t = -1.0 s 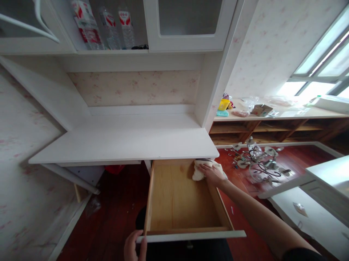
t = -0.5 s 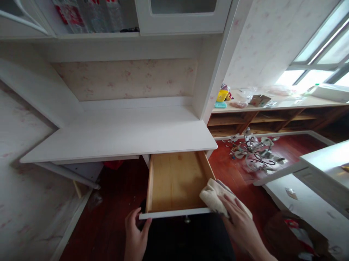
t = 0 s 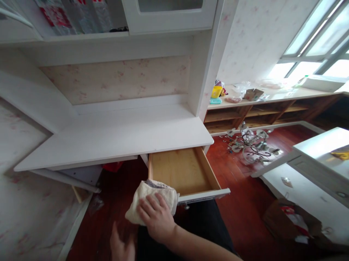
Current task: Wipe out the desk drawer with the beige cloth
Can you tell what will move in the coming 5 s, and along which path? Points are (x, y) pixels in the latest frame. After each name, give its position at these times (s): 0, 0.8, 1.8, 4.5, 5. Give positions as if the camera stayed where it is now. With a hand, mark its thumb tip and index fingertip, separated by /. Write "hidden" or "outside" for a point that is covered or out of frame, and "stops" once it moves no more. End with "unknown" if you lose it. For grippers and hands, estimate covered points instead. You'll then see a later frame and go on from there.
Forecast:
beige patterned cloth: (151, 201) (246, 191) (191, 158) (154, 159) (194, 157)
wooden desk drawer with white front: (183, 178) (179, 171) (172, 156) (172, 152) (172, 152)
left hand: (133, 224)/(122, 216) (164, 210)/(167, 193) (161, 169)/(164, 160) (145, 144)/(141, 141) (145, 144)/(141, 141)
right hand: (143, 219)/(137, 207) (250, 192)/(253, 189) (191, 154)/(191, 151) (152, 156)/(151, 153) (191, 156)/(192, 152)

